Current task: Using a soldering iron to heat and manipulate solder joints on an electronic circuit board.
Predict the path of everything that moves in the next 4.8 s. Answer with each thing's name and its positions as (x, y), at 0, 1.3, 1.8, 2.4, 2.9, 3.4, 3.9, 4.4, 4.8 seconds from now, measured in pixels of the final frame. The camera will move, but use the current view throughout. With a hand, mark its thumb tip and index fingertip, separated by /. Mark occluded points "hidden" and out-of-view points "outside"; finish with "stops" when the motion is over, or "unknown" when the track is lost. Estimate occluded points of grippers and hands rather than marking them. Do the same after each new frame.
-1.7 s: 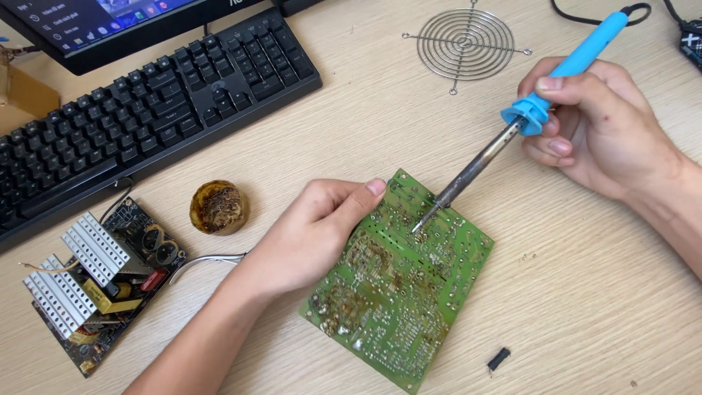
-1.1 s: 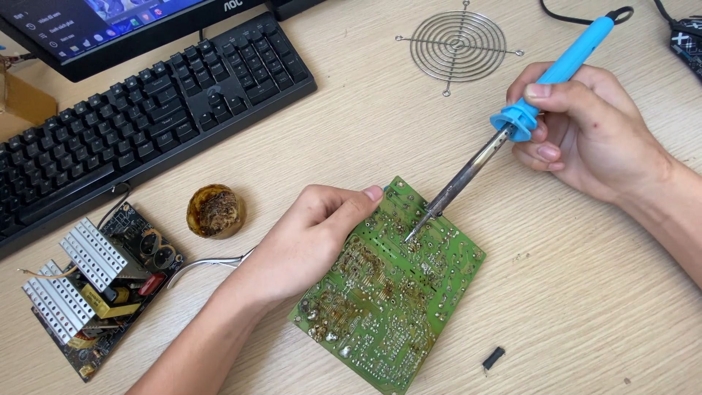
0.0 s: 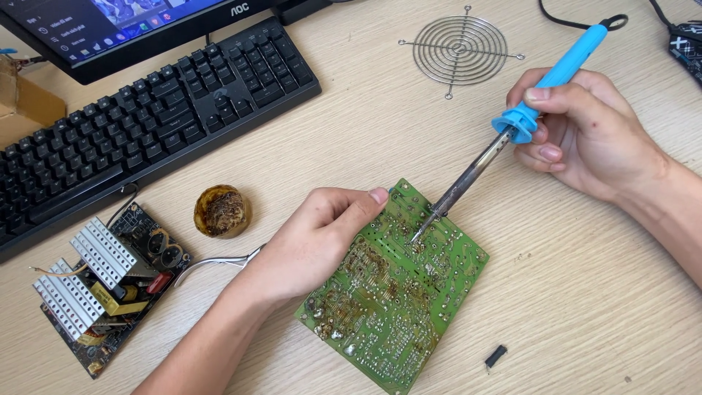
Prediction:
blue-handled soldering iron: (510, 133) (515, 129) (514, 129) (530, 127) (568, 143) (548, 120) (549, 117) (514, 125) (501, 128)
left hand: (388, 193)/(345, 231) (386, 192)/(351, 238) (387, 191)/(344, 230) (382, 189)/(348, 234) (381, 187)/(339, 225) (383, 188)/(346, 229) (384, 189)/(386, 236) (382, 188)/(358, 229) (381, 187)/(367, 236)
right hand: (527, 98)/(515, 113) (534, 94)/(521, 109) (531, 93)/(520, 112) (556, 89)/(543, 101) (618, 98)/(594, 94) (585, 75)/(565, 89) (584, 74)/(563, 88) (534, 88)/(525, 105) (515, 94)/(512, 112)

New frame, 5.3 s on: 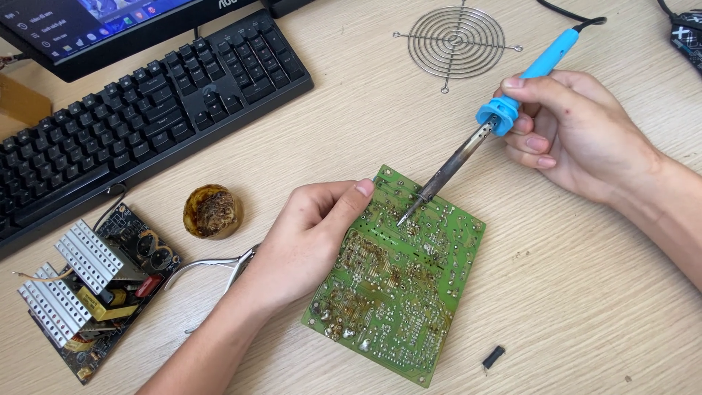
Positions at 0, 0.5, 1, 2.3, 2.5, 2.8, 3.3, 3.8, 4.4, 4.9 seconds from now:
left hand: (372, 185)/(345, 229) (375, 187)/(384, 239) (377, 188)/(387, 240) (360, 183)/(337, 229) (358, 181)/(337, 228) (357, 182)/(362, 225) (361, 184)/(345, 230) (361, 184)/(342, 231) (362, 185)/(335, 231) (362, 187)/(350, 235)
right hand: (504, 88)/(508, 103) (499, 91)/(523, 121) (503, 91)/(519, 119) (519, 77)/(506, 91) (520, 78)/(505, 91) (521, 79)/(509, 91) (522, 83)/(508, 97) (520, 82)/(511, 100) (517, 84)/(512, 102) (513, 87)/(512, 105)

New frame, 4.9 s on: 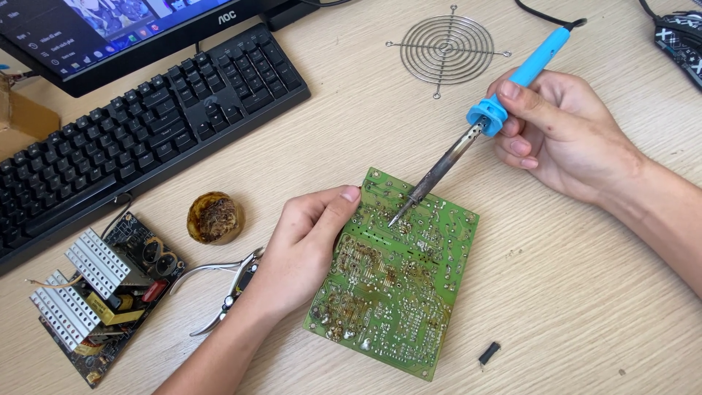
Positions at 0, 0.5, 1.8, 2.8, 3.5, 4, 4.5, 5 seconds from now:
blue-handled soldering iron: (480, 125) (481, 123) (482, 122) (484, 123) (484, 119) (493, 116) (488, 122) (486, 124)
right hand: (499, 91)/(499, 108) (501, 88)/(498, 106) (502, 87)/(502, 110) (504, 100)/(491, 95) (507, 92)/(501, 81) (526, 86)/(514, 63) (520, 93)/(510, 67) (516, 92)/(508, 69)

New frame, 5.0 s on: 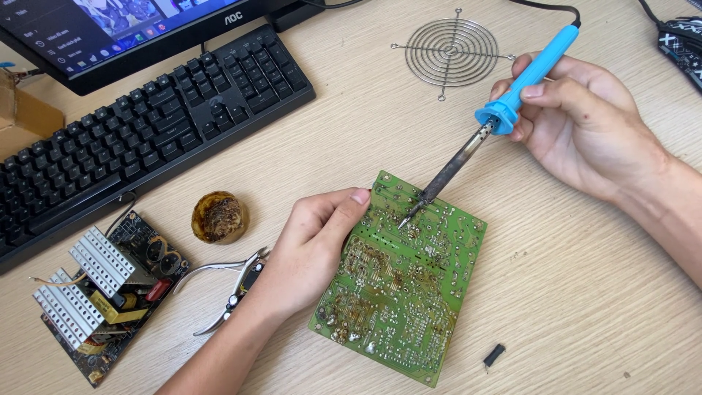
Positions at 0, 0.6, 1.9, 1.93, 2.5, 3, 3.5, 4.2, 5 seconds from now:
right hand: (522, 94)/(514, 71) (517, 97)/(510, 74) (509, 96)/(508, 90) (508, 96)/(508, 90) (508, 98)/(508, 91) (511, 97)/(511, 84) stops

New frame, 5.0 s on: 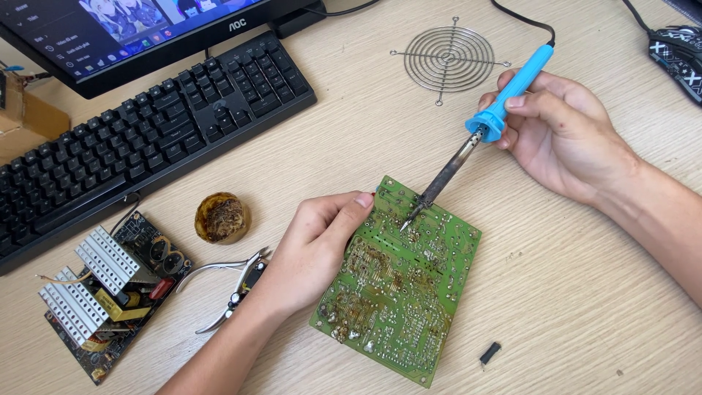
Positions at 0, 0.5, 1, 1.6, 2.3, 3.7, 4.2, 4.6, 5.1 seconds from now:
blue-handled soldering iron: (480, 133) (480, 129) (479, 121) (478, 122) (478, 124) (478, 123) (478, 123) (480, 130) (486, 118)
green circuit board: (396, 280) (394, 273) (393, 254) (394, 260) (393, 266) (394, 262) (393, 261) (391, 283) (373, 268)
left hand: (371, 196)/(346, 235) (366, 193)/(342, 233) (354, 180)/(339, 221) (362, 185)/(338, 225) (368, 195)/(372, 219) (362, 193)/(374, 191) (368, 192)/(382, 200) (375, 203)/(360, 239) (373, 190)/(339, 222)
right hand: (505, 107)/(503, 90) (505, 104)/(503, 90) (506, 95)/(506, 81) (504, 93)/(506, 83) (501, 94)/(506, 88) (501, 93)/(506, 86) (502, 93)/(506, 84) (503, 97)/(505, 90) (514, 83)/(513, 61)

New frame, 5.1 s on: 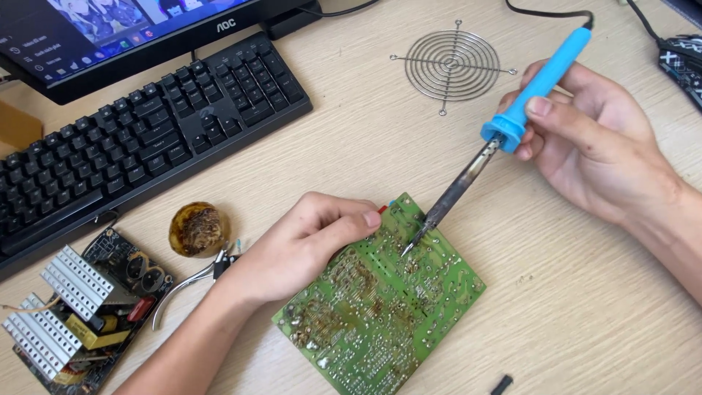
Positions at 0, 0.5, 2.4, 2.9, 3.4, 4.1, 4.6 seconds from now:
blue-handled soldering iron: (497, 140) (529, 141) hidden (507, 150) (488, 154) (491, 151) (491, 150)
green circuit board: (381, 302) (382, 277) (391, 255) (392, 267) stops
left hand: (380, 216)/(344, 251) (365, 199)/(337, 232) (351, 190)/(363, 187) (348, 194)/(360, 194) (351, 196)/(365, 193) (363, 193)/(370, 224) (357, 198)/(374, 197)
right hand: (529, 106)/(527, 82) (565, 123)/(583, 76) unknown

